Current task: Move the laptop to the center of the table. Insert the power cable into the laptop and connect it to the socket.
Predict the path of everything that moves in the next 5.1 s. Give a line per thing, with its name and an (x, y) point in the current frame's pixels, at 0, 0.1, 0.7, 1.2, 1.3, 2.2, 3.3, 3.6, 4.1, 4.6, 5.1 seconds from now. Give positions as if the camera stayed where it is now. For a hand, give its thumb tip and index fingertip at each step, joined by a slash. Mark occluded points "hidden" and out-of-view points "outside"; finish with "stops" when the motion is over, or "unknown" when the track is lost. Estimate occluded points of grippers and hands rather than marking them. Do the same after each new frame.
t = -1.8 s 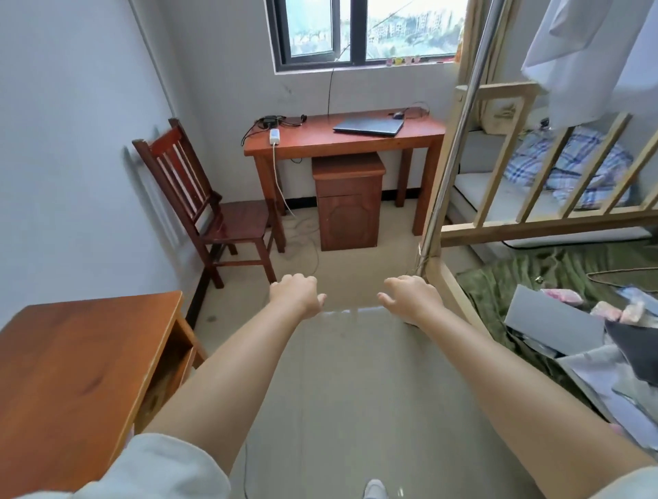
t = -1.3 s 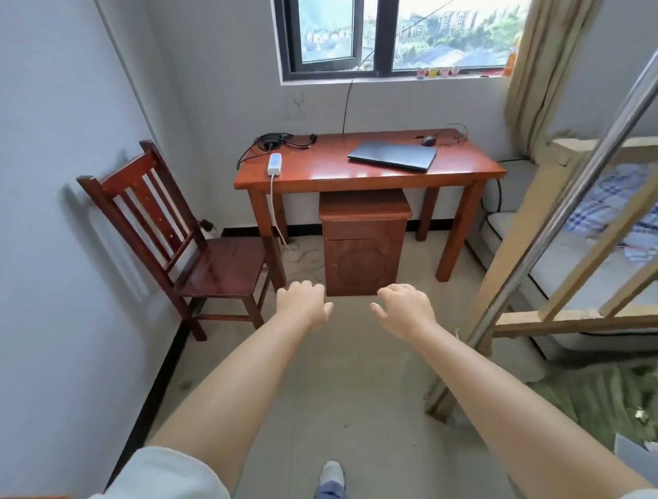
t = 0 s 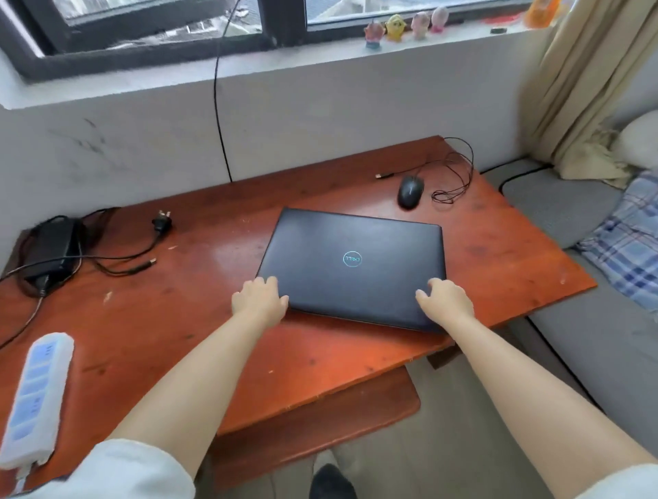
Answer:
black Dell laptop: (353, 264) (352, 263) (351, 271) (298, 275) stops
black charger cable with barrel connector: (140, 268) (140, 268) (140, 268) (140, 268) (140, 268) (140, 268) (149, 272) (188, 264) (194, 264) stops
left hand: (284, 292)/(269, 287) (285, 275)/(271, 270) (279, 249)/(267, 256) (227, 281)/(202, 295) (227, 283)/(204, 297) (190, 299)/(179, 294) (132, 271)/(138, 270) (173, 261)/(178, 262) (182, 261)/(184, 264) (187, 261)/(187, 266) (191, 262)/(190, 264)
right hand: (421, 289)/(432, 286) (418, 282)/(432, 278) (411, 252)/(433, 256) (347, 238)/(367, 232) (346, 237)/(367, 231) (288, 256)/(288, 245) (214, 277)/(224, 260) (210, 277)/(226, 263) (204, 272)/(226, 266) (206, 275)/(226, 270) (208, 276)/(226, 272)

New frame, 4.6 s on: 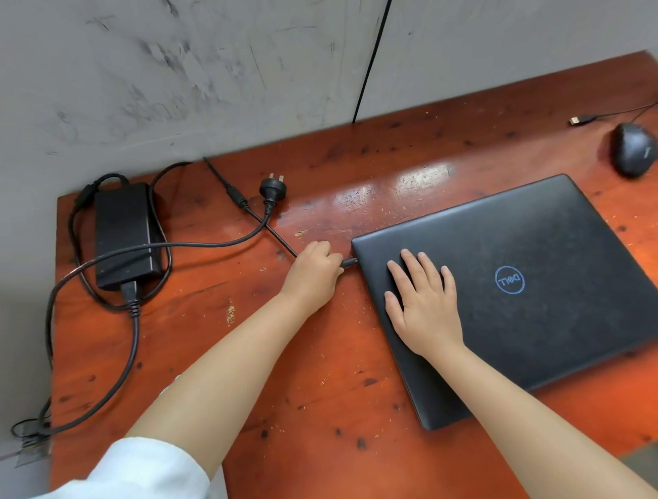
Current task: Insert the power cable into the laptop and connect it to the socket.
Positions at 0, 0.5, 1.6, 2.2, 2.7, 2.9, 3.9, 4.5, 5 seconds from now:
black power cord with three-pin plug: (272, 189) (272, 189) (272, 189) (292, 254) (291, 273) (231, 309) (133, 433) (139, 439) (146, 446)
left hand: (338, 261)/(330, 265) (341, 261)/(332, 261) (316, 272)/(311, 245) (273, 291)/(262, 291) (290, 281)/(272, 271) (223, 311)/(203, 298) (135, 410)/(149, 380) (135, 417)/(145, 391) (151, 420)/(149, 405)
right hand: (388, 293)/(393, 275) (390, 294)/(394, 278) (390, 298)/(395, 280) (368, 293)/(377, 263) (367, 295)/(375, 259) (358, 302)/(362, 281) (250, 385)/(261, 354) (252, 382)/(261, 354) (251, 380)/(260, 352)

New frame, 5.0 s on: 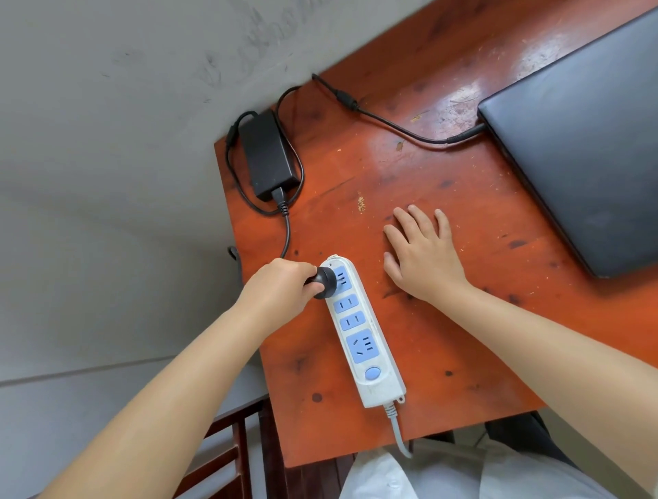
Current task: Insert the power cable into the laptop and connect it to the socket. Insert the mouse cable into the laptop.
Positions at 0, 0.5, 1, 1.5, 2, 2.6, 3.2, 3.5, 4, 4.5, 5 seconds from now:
black power cord with three-pin plug: (323, 282) (325, 281) (335, 279) (343, 278) (344, 279) (329, 280) stops
left hand: (319, 275)/(313, 271) (320, 270)/(311, 281) (324, 270)/(317, 284) (331, 269)/(327, 285) (335, 266)/(328, 282) outside unknown
right hand: (390, 256)/(394, 234) (387, 253)/(391, 228) (392, 261)/(396, 236) (392, 259)/(395, 235) (410, 247)/(399, 222) unknown

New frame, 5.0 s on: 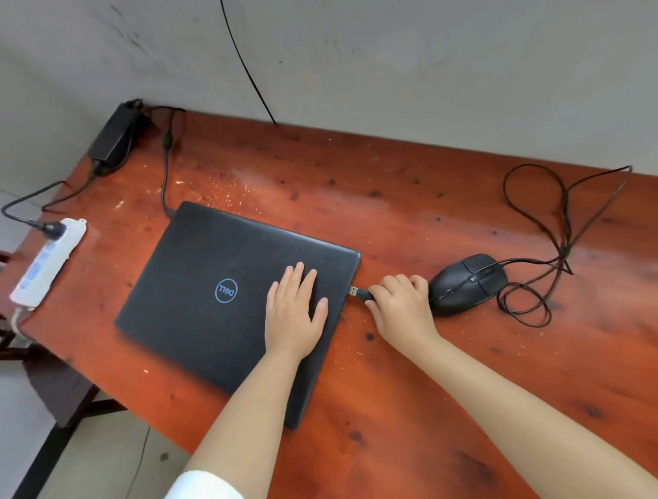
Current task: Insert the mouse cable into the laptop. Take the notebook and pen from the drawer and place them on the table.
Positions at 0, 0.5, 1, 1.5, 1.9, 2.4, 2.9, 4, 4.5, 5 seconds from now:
black wired mouse: (467, 285) (467, 285) (467, 285) (467, 285) (460, 286) (438, 351) (388, 415) (384, 418) stops
red-brown wooden drawer: hidden hidden hidden hidden hidden hidden hidden outside (230, 419) (234, 414)
left hand: (320, 295)/(309, 266) (320, 295)/(310, 267) (320, 296)/(310, 268) (317, 294)/(310, 268) (311, 299)/(306, 275) (310, 299)/(306, 273) (266, 362)/(269, 330) (88, 493)/(97, 471) (195, 410)/(171, 385) (204, 398)/(177, 374)
right hand: (375, 321)/(379, 313) (375, 310)/(379, 303) (366, 311)/(372, 306) (371, 312)/(379, 304) (479, 311)/(490, 283) (460, 345)/(411, 322) (404, 425)/(360, 379) outside (261, 448)/(295, 457) (267, 445)/(298, 458)

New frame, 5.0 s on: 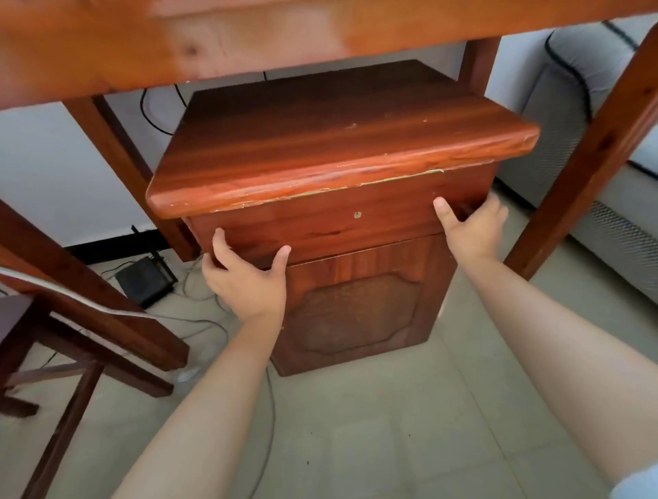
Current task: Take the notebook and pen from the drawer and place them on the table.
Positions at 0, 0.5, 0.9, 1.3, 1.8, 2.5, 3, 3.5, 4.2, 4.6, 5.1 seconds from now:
red-brown wooden drawer: (357, 215) (358, 217) (386, 266) (390, 306) (389, 338) (389, 350) (389, 350) (389, 350) (389, 350) (387, 350) (377, 246)
gray ring-bound notebook: hidden hidden (386, 272) (386, 272) (386, 272) (386, 272) (388, 295) (497, 333) (430, 170) (340, 156) (316, 106)
black and clear pen: hidden hidden hidden hidden hidden hidden (436, 238) (481, 259) (588, 153) (420, 390) (380, 301)
left hand: (287, 244)/(217, 231) (257, 222)/(196, 240) (272, 280)/(210, 290) (296, 318)/(255, 304) (299, 352)/(282, 330) (302, 327)/(282, 322) (333, 319)/(289, 280) (319, 334)/(299, 258) (250, 204)/(298, 138) (292, 206)/(280, 141) (277, 138)/(254, 105)
right hand: (436, 196)/(478, 191) (440, 197)/(473, 196) (538, 215)/(522, 234) (472, 248)/(501, 209) (449, 326)/(478, 314) (393, 319)/(388, 312) (411, 283)/(435, 267) (432, 259)/(444, 272) (542, 153)/(546, 210) (426, 398)/(429, 372) (390, 302)/(376, 265)

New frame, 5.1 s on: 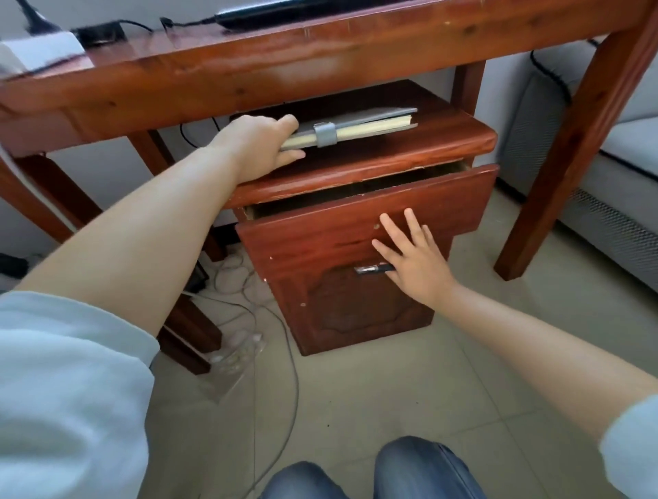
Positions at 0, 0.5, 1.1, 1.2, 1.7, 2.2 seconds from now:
red-brown wooden drawer: (376, 226) (362, 206) (347, 200) (347, 200) (347, 200) hidden
gray ring-bound notebook: (329, 130) (321, 69) hidden hidden hidden outside
black and clear pen: (380, 269) (361, 244) outside outside outside outside
left hand: (302, 148)/(286, 127) (298, 143)/(290, 126) outside outside outside (165, 13)/(160, 10)
right hand: (388, 269)/(377, 241) (359, 245)/(358, 226) outside outside outside outside

